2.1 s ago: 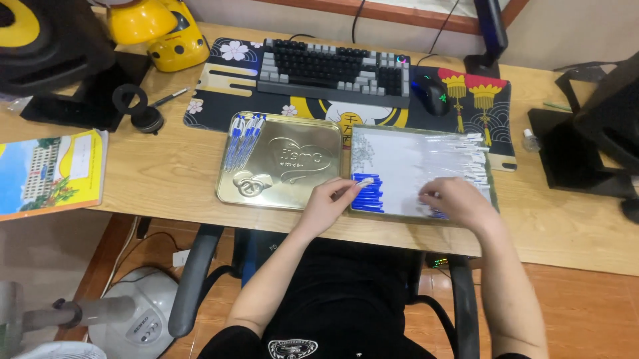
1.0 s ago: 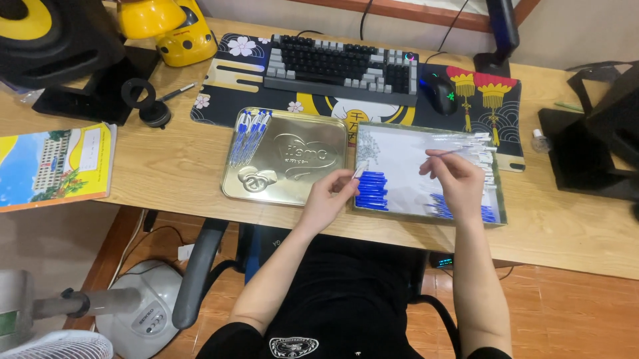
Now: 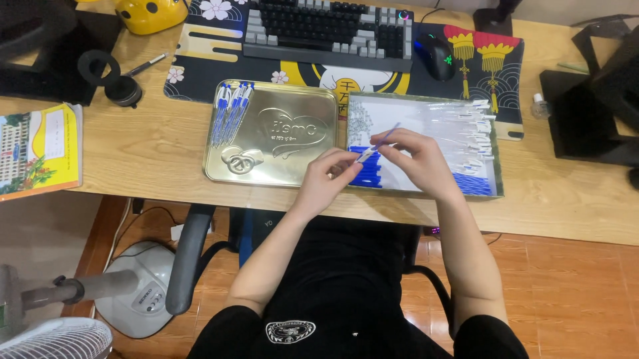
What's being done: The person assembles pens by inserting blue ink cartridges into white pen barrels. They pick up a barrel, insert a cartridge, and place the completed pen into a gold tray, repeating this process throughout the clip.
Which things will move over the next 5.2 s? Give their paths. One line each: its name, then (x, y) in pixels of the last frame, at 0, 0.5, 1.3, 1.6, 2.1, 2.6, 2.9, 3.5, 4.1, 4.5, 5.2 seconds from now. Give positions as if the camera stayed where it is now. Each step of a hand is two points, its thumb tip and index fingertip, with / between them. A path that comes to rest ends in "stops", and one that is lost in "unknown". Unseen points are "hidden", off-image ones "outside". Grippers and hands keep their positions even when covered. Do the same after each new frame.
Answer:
white and clear pen barrel: (360, 160) (348, 154) (351, 155) (356, 154) (355, 153) (349, 151) (347, 153) (351, 158) (342, 153) (344, 154) (350, 152)
short blue pen plunger: hidden hidden (382, 148) (380, 150) (376, 150) (374, 143) (368, 147) hidden hidden hidden hidden
left hand: (361, 166)/(361, 155) (351, 161)/(351, 150) (350, 161)/(353, 149) (348, 159)/(353, 151) (347, 159)/(352, 152) (344, 157)/(348, 147) (343, 157)/(349, 143) (347, 163)/(351, 149) (341, 155)/(342, 138) (344, 159)/(344, 147) (343, 158)/(340, 136)
right hand: (376, 148)/(371, 143) (376, 150)/(372, 145) (400, 149)/(393, 144) (397, 152)/(390, 147) (393, 153)/(384, 148) (387, 155)/(382, 135) (388, 163)/(376, 143) (389, 164)/(380, 137) (383, 171)/(372, 148) (383, 170)/(371, 148) (387, 169)/(370, 155)

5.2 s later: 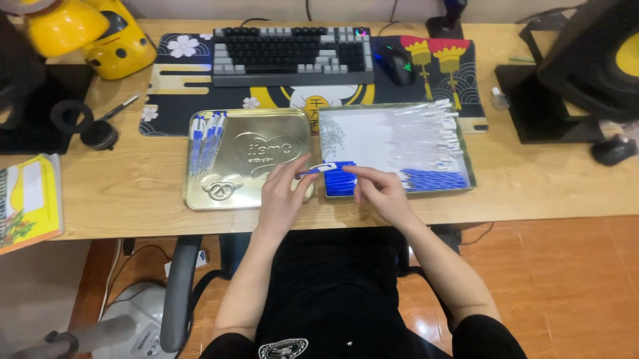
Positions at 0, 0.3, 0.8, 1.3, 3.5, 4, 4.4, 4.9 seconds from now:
white and clear pen barrel: (316, 170) (321, 170) (319, 167) (224, 138) (222, 144) stops
left hand: (316, 175)/(310, 155) (320, 176)/(312, 156) (318, 173)/(315, 163) (229, 141)/(220, 138) unknown
right hand: (361, 180)/(343, 168) (365, 180)/(347, 168) (362, 178)/(345, 162) (374, 175)/(358, 168) unknown

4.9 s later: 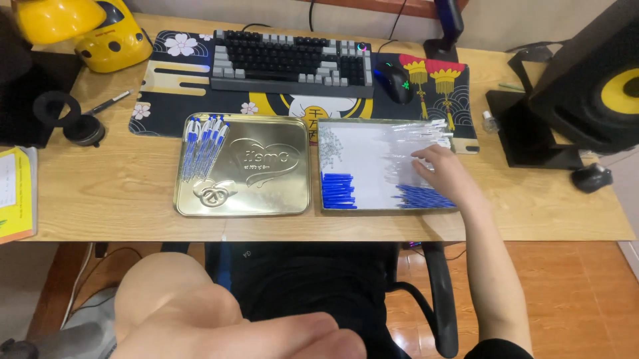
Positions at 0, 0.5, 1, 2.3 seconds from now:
left hand: (269, 297)/(253, 265) (341, 201)/(353, 177) (322, 145)/(326, 141) (311, 146)/(317, 136)
right hand: (415, 164)/(414, 155) (420, 166)/(422, 160) (416, 163)/(418, 157) (343, 148)/(338, 136)

